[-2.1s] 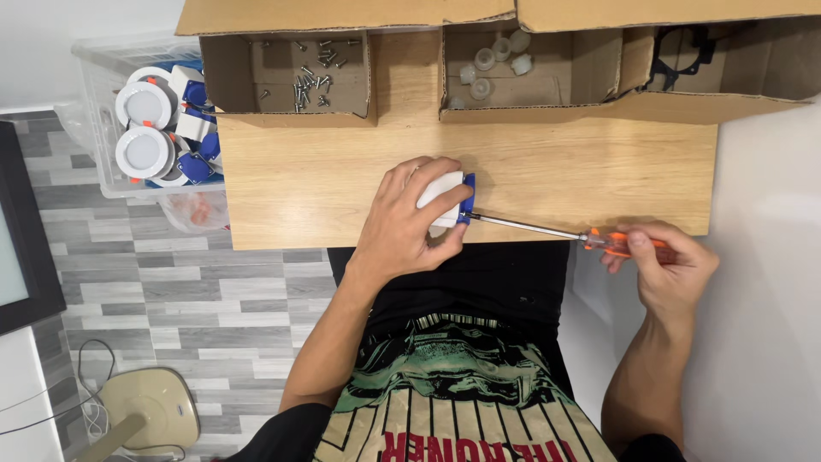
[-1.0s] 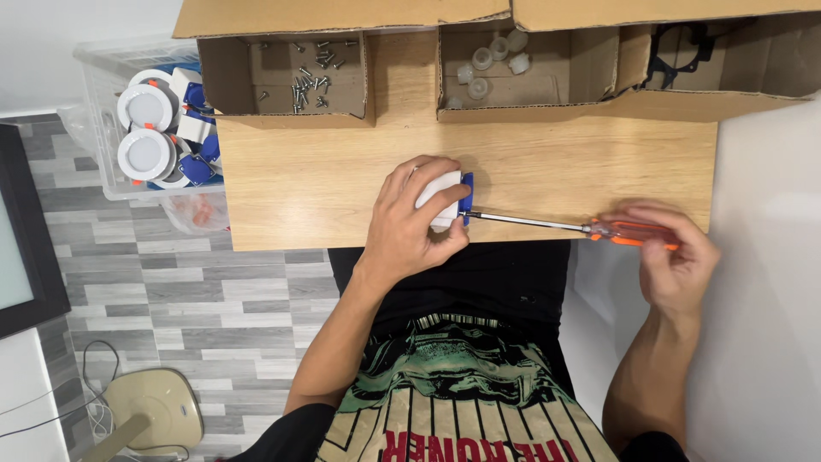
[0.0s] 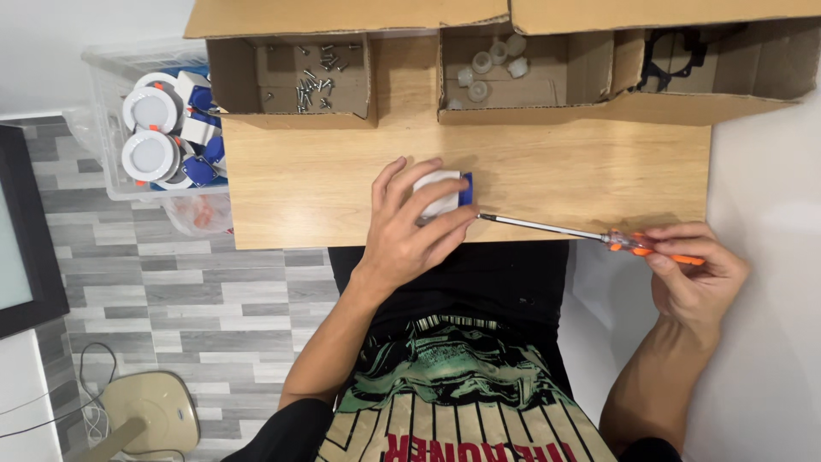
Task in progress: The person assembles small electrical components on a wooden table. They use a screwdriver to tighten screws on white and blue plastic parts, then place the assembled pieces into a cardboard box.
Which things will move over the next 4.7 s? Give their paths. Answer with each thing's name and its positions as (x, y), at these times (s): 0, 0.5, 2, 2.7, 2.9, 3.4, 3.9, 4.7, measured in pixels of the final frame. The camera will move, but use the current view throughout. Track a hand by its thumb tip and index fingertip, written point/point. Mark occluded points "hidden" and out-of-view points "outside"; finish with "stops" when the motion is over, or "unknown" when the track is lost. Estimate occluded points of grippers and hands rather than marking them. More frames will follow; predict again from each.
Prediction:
orange-handled screwdriver: (594, 236) (603, 220) (592, 226) (581, 234) stops
small silver screw: (476, 216) (343, 102) hidden hidden hidden hidden hidden hidden
left hand: (474, 215)/(472, 212) (342, 104)/(330, 108) (466, 213)/(445, 196) (463, 220)/(460, 202) stops
right hand: (650, 253)/(662, 248) (658, 240)/(665, 235) (663, 245)/(668, 233) (651, 247)/(641, 229) (637, 245)/(630, 233) (618, 258)/(624, 258) (621, 256)/(629, 242) (615, 263)/(632, 229)

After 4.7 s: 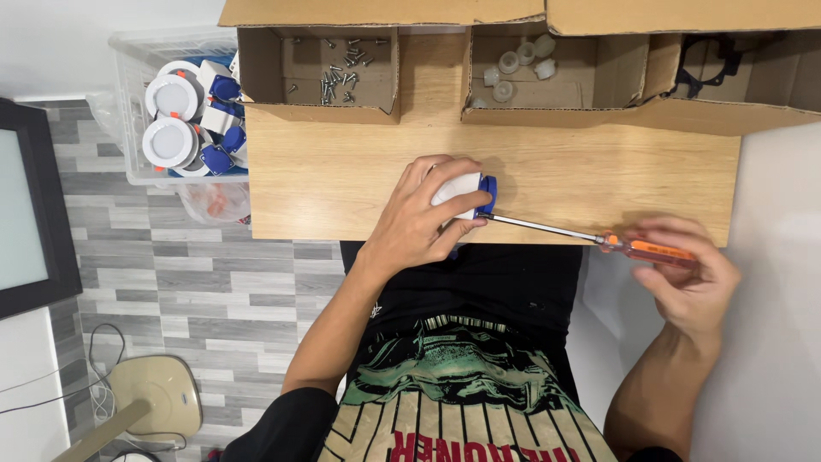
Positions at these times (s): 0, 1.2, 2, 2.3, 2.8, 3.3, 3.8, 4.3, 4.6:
right hand: (634, 268)/(654, 234) (654, 243)/(648, 227) (643, 253)/(659, 246) (660, 233)/(644, 231) (669, 240)/(647, 231) (652, 258)/(670, 239) (650, 267)/(672, 254) (652, 257)/(661, 252) (657, 265)/(672, 243)

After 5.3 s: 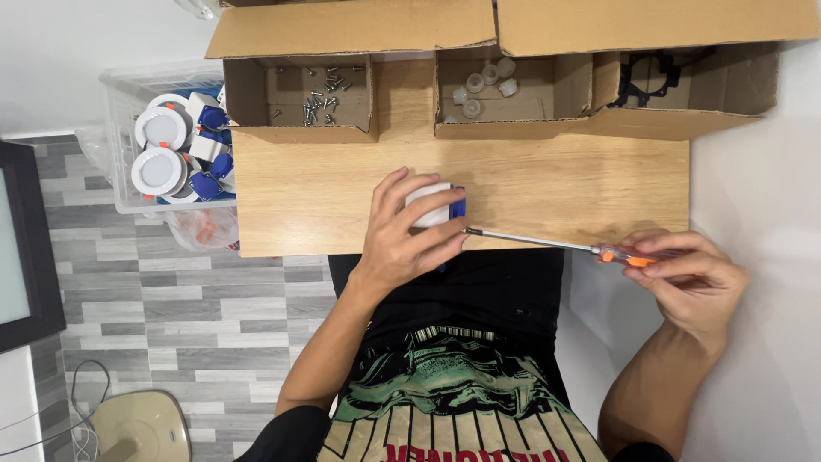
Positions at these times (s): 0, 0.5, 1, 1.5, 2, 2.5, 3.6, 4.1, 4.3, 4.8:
orange-handled screwdriver: (582, 248) (597, 247) (604, 222) (592, 233) (578, 239) (568, 241) stops
left hand: (469, 232)/(463, 225) (346, 136)/(353, 126) (410, 172)/(396, 164) (461, 230)/(452, 193) (448, 220)/(447, 212) (457, 225)/(457, 210) stops
right hand: (628, 274)/(649, 272) (644, 276)/(669, 275) (652, 255)/(666, 245) (673, 252)/(665, 238) (656, 255)/(649, 242) (642, 258)/(635, 242) (642, 243)/(628, 235) (611, 265)/(625, 241) (603, 264)/(619, 252) (607, 256)/(616, 243)

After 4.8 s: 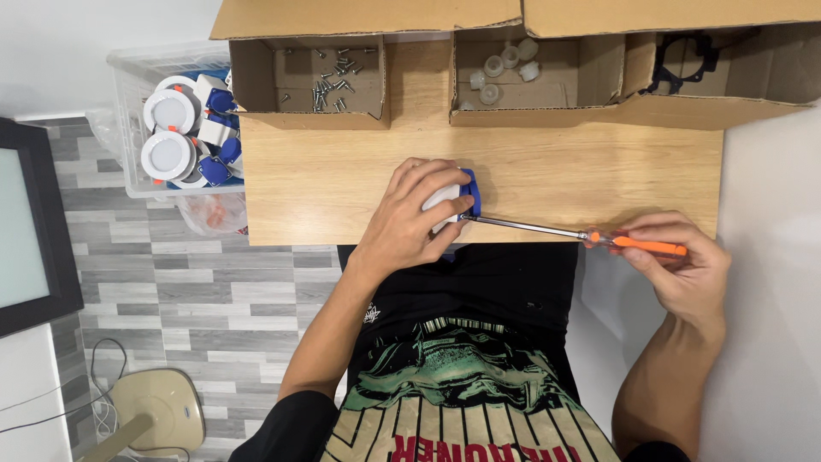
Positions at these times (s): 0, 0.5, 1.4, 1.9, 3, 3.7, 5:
right hand: (626, 250)/(637, 237) (633, 228)/(628, 229) (627, 246)/(651, 230) (633, 239)/(642, 230) (653, 222)/(631, 218) (644, 235)/(632, 215) (652, 261)/(667, 251)

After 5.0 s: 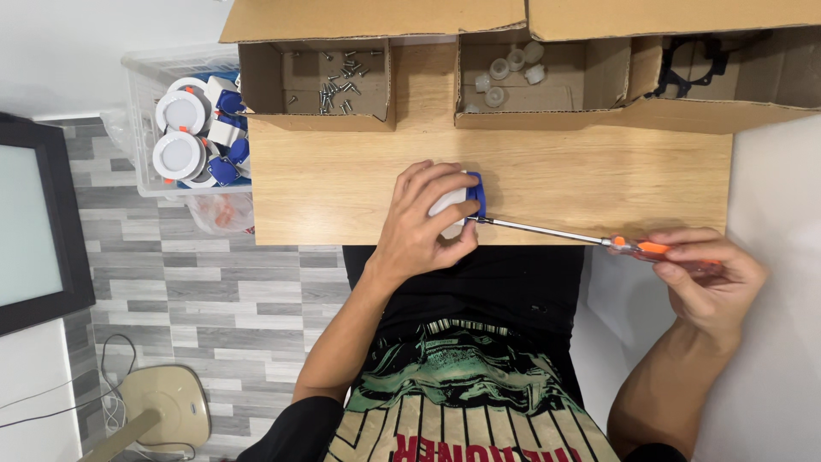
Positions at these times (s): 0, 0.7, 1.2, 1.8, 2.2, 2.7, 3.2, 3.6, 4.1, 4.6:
orange-handled screwdriver: (602, 240) (609, 189) (588, 182) (581, 184) stops
white plastic socket housing: (448, 205) (450, 197) (450, 197) (444, 201) (412, 185) stops
blue socket with black terminal core: (476, 196) (483, 198) (483, 198) (490, 211) (501, 232) (468, 294) (422, 265) (416, 261) (430, 260) (438, 273)
black rubber gasket: hidden (473, 197) (473, 197) (485, 211) (501, 229) (469, 298) (512, 292) (817, 126) (731, 120) hidden
small silver screw: (472, 218) (376, 127) hidden hidden hidden hidden hidden hidden hidden hidden
left hand: (475, 220)/(474, 211) (371, 132)/(362, 136) (387, 170)/(376, 177) (455, 230)/(469, 207) (456, 269)/(451, 253) (434, 263)/(490, 252) (397, 250)/(432, 245) (394, 268)/(408, 236) (422, 284)/(417, 238) (443, 304)/(423, 261)
right hand: (658, 265)/(674, 255) (651, 216)/(671, 202) (619, 199)/(634, 190) (481, 231)/(486, 175) (490, 254)/(504, 197) (465, 327)/(468, 278) (531, 278)/(524, 278) outside (713, 129)/(740, 119) (769, 82)/outside

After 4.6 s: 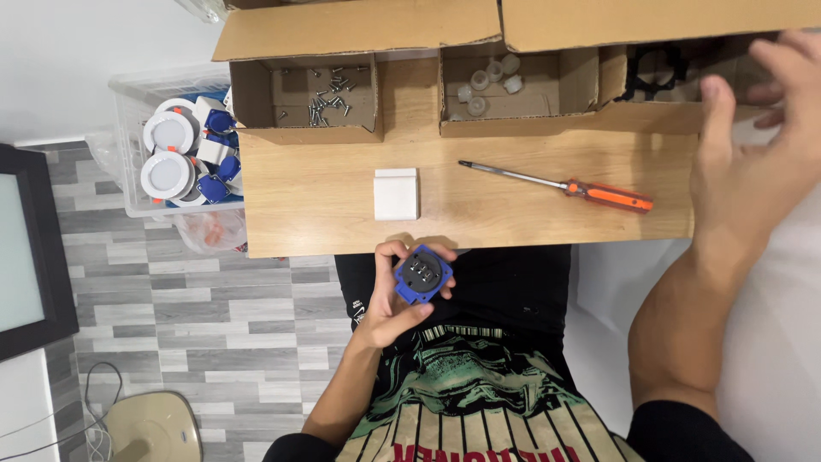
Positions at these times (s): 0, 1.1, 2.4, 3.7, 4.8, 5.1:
orange-handled screwdriver: (557, 185) (535, 266) (517, 274) (518, 266) (584, 231) (570, 196)
blue socket with black terminal core: (422, 273) (464, 228) (466, 215) (474, 211) (456, 230) (458, 251)
left hand: (430, 305)/(409, 264) (484, 244)/(478, 204) (478, 224)/(480, 192) (486, 218)/(486, 188) (473, 252)/(465, 196) (482, 285)/(454, 223)
right hand: (715, 83)/(755, 49) (537, 275)/(523, 248) (510, 279)/(497, 252) (512, 268)/(498, 246) (567, 223)/(554, 206) (556, 192)/(529, 184)

